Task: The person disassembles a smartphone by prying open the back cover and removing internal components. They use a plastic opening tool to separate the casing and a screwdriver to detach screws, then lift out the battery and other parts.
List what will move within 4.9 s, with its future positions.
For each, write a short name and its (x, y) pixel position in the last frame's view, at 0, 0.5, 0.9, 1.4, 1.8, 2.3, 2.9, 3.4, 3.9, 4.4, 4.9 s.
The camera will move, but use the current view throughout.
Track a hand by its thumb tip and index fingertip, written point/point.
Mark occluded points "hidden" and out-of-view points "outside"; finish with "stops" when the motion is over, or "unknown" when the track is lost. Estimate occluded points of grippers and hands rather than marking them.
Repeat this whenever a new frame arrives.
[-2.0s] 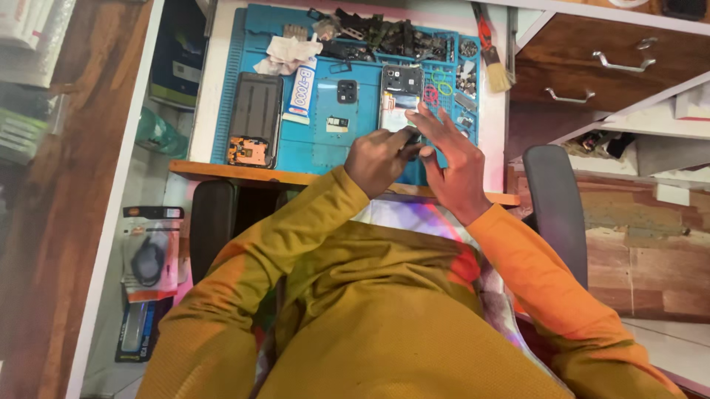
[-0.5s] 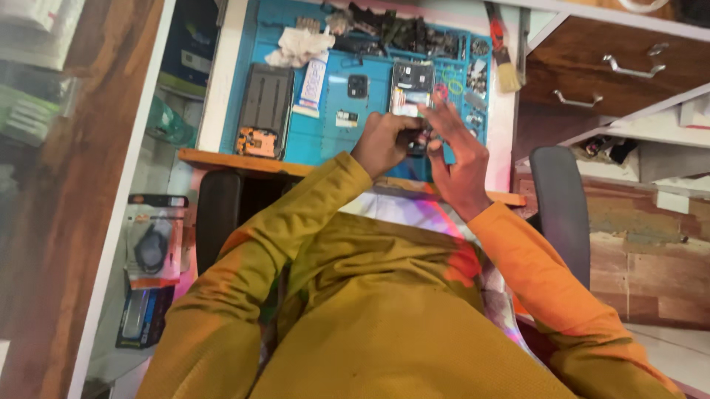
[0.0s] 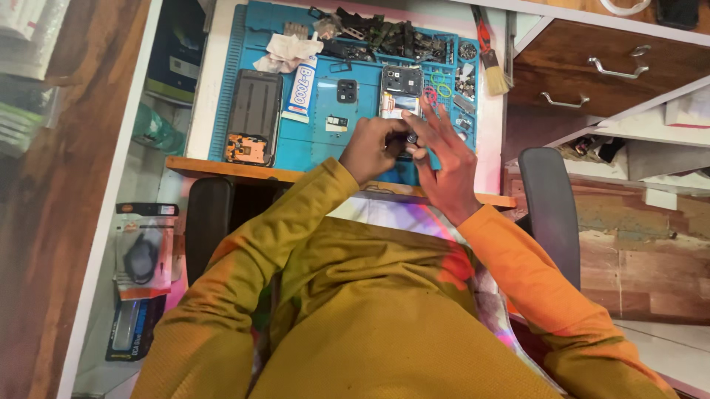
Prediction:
left hand: (408, 142)/(418, 132) (410, 144)/(414, 134) (406, 143)/(414, 134) (407, 145)/(415, 136) (412, 148)/(414, 132) (408, 141)/(416, 133) (403, 144)/(414, 133) (400, 143)/(406, 129) (411, 152)/(401, 140) (385, 158)/(389, 142) (388, 160)/(394, 147)
right hand: (415, 144)/(408, 116) (413, 142)/(409, 114) (412, 143)/(405, 119) (413, 142)/(405, 116) (412, 143)/(409, 114) (411, 143)/(405, 116) (413, 141)/(405, 116) (410, 144)/(402, 117) (411, 143)/(407, 113) (438, 144)/(416, 110) (445, 149)/(413, 112)

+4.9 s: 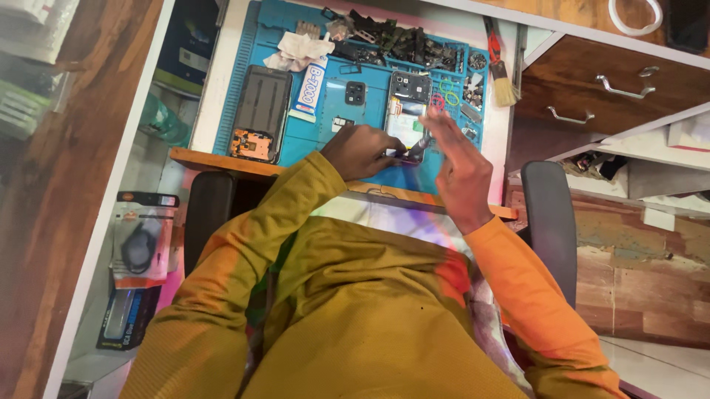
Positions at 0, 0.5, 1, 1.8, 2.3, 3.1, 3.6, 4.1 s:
silver precision screwdriver: (423, 143) (427, 141) (432, 137) (434, 136) (428, 134) (417, 139) (408, 145) (414, 145)
left hand: (395, 164)/(402, 152) (397, 163)/(402, 153) (400, 163)/(394, 157) (401, 165)/(396, 158) (358, 134)/(353, 124) (388, 162)/(389, 144) stops
right hand: (455, 158)/(426, 119) (439, 145)/(429, 114) (427, 141)/(446, 100) (430, 141)/(452, 97) (422, 142)/(446, 97) (404, 144)/(419, 114) (428, 153)/(404, 128) (444, 146)/(422, 111)

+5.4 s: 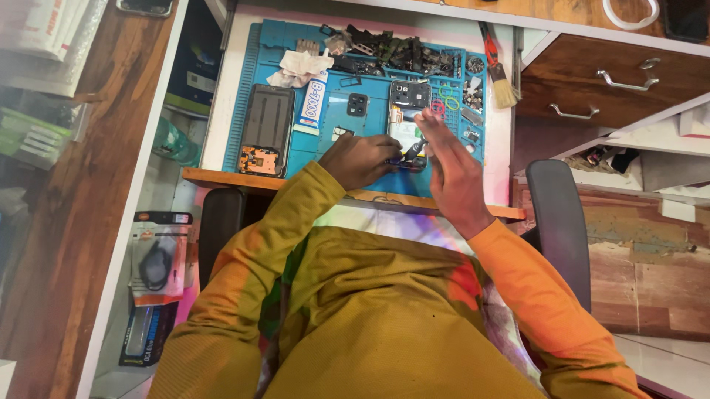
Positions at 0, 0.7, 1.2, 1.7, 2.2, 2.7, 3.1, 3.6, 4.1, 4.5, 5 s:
silver precision screwdriver: (415, 150) (425, 145) (423, 145) (417, 150) (414, 152) (425, 141) (419, 137) (407, 141) (404, 137) (397, 142) (393, 136)
left hand: (395, 172)/(396, 156) (394, 169)/(394, 154) (394, 171)/(394, 157) (393, 172)/(394, 155) (392, 171)/(392, 154) (395, 172)/(394, 159) (378, 146)/(378, 139) (353, 136)/(347, 129) (352, 142)/(349, 134) (372, 161)/(371, 148) (379, 167)/(384, 148)
right hand: (440, 156)/(419, 116) (426, 149)/(437, 105) (424, 149)/(433, 107) (422, 156)/(415, 122) (440, 156)/(414, 124) (423, 148)/(443, 104) (414, 144)/(441, 98) (406, 149)/(411, 106) (414, 148)/(399, 109) (389, 150)/(393, 119) (388, 145)/(390, 124)

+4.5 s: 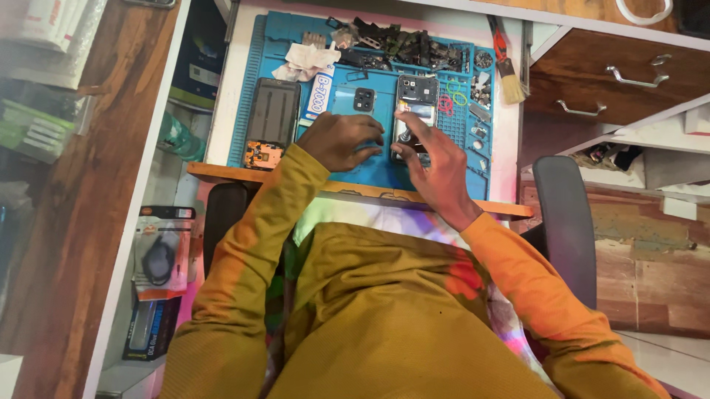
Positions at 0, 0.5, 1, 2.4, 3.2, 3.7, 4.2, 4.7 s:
left hand: (377, 155)/(377, 142) (384, 161)/(390, 142) (381, 161)/(389, 135) (385, 158)/(386, 143) (383, 155)/(387, 144) (389, 162)/(387, 151) (356, 133)/(349, 125) (347, 144)/(338, 138)
right hand: (396, 144)/(401, 113) (394, 139)/(397, 117) (406, 149)/(397, 117) (434, 150)/(403, 116) (418, 146)/(403, 117) (413, 142)/(421, 108) (417, 140)/(417, 105) (392, 138)/(407, 108)

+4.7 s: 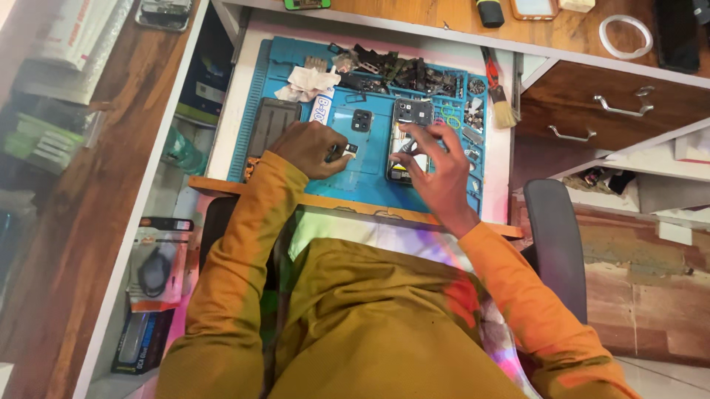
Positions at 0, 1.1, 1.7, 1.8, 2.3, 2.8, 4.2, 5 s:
silver precision screwdriver: (407, 149) (399, 158) (400, 157) (400, 156) (401, 155) (401, 155) (438, 137) (459, 150)
left hand: (348, 161)/(339, 155) (374, 161)/(368, 154) (363, 154)/(371, 151) (362, 151)/(368, 149) (376, 169)/(376, 159) (380, 175)/(381, 162) (360, 149)/(353, 145) (366, 158)/(352, 155)
right hand: (391, 156)/(405, 127) (419, 156)/(397, 128) (412, 157)/(399, 131) (433, 165)/(402, 130) (405, 161)/(398, 130) (431, 158)/(403, 128) (440, 133)/(471, 97) (448, 147)/(458, 121)

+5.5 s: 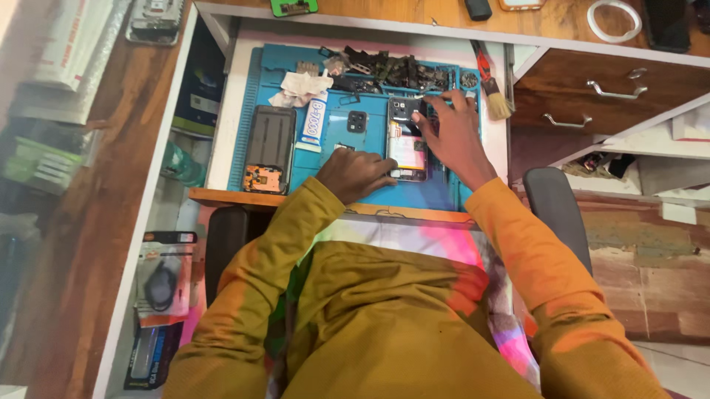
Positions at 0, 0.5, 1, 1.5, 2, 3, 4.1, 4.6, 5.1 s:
opened smartphone with exposed battery: (407, 139) (410, 137) (428, 129) (431, 129) (430, 128) (429, 125) (361, 128) (360, 128) (349, 121)
left hand: (395, 186)/(387, 170) (393, 186)/(380, 137) (378, 156)/(380, 151) (354, 149)/(353, 145) (363, 151)/(358, 147) (339, 137)/(339, 138) (369, 129)/(361, 108) (370, 130)/(363, 109) (366, 128)/(341, 97)
right hand: (417, 118)/(425, 99) (420, 110)/(436, 94) (446, 102)/(455, 86) (446, 103)/(456, 86) (444, 102)/(451, 85) (445, 95)/(444, 85) (462, 113)/(470, 108) (464, 124)/(469, 114) (459, 102)/(462, 93)

